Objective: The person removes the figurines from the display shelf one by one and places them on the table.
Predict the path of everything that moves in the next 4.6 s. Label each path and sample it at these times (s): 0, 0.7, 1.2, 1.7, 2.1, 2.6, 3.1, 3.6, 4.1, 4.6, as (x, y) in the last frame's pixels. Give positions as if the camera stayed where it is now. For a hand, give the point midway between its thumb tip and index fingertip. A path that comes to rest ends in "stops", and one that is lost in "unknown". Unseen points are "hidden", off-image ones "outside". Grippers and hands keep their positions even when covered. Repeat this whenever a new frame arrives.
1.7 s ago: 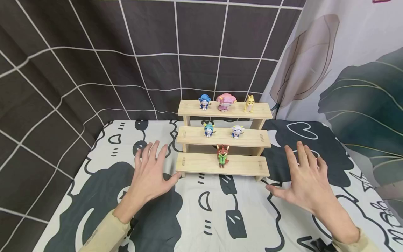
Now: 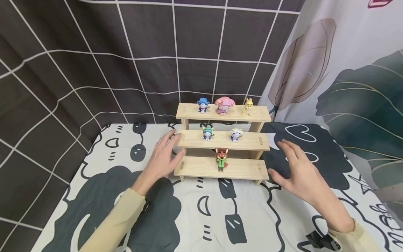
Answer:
right hand: (279, 156) (274, 149) (274, 132) (269, 115) (262, 108) (256, 105) (253, 105) (252, 105) (253, 107) (254, 112)

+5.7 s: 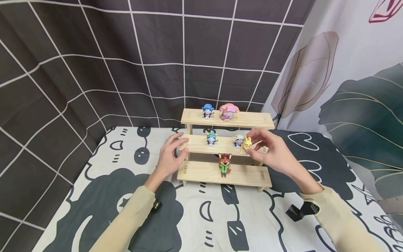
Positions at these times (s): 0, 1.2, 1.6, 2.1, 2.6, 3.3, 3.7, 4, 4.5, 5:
yellow rabbit figurine: (246, 145) (225, 174) (215, 186) (202, 199) (189, 206) (181, 207) stops
right hand: (251, 145) (229, 176) (218, 187) (204, 200) (190, 208) (182, 209) (181, 210) (181, 210) (190, 200) (202, 183)

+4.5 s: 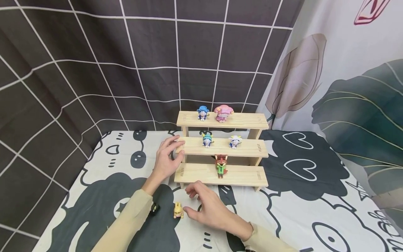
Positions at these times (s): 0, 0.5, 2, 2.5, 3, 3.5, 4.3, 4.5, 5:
right hand: (187, 201) (199, 184) (230, 134) (235, 127) (237, 121) (239, 117) (233, 114) (232, 114) (229, 113)

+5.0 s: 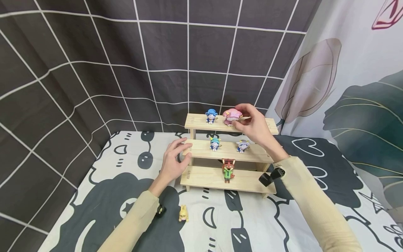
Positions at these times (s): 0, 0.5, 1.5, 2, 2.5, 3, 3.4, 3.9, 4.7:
pink hooded figurine: (232, 117) (232, 117) (232, 118) (233, 120) (232, 125) (230, 131) (228, 136) (224, 147) (218, 163)
right hand: (238, 116) (236, 115) (235, 117) (236, 120) (236, 125) (233, 131) (231, 136) (227, 147) (221, 164)

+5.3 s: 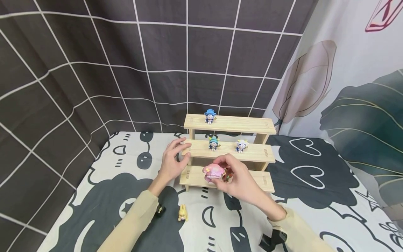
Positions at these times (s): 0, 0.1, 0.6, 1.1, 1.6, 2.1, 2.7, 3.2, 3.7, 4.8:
pink hooded figurine: (213, 172) (213, 174) (211, 183) (208, 193) (205, 200) (204, 206) (202, 208) (202, 210) (200, 211) (200, 213)
right hand: (216, 174) (216, 175) (214, 185) (210, 195) (207, 202) (206, 207) (204, 210) (203, 212) (202, 213) (200, 217)

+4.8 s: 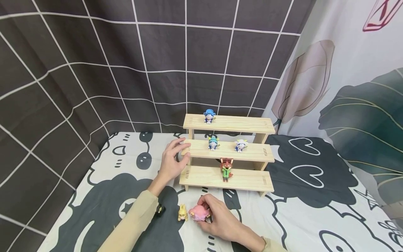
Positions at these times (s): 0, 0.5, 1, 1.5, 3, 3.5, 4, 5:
right hand: (199, 217) (200, 216) (203, 215) (209, 203) (223, 149) (224, 138) (224, 129) (221, 118)

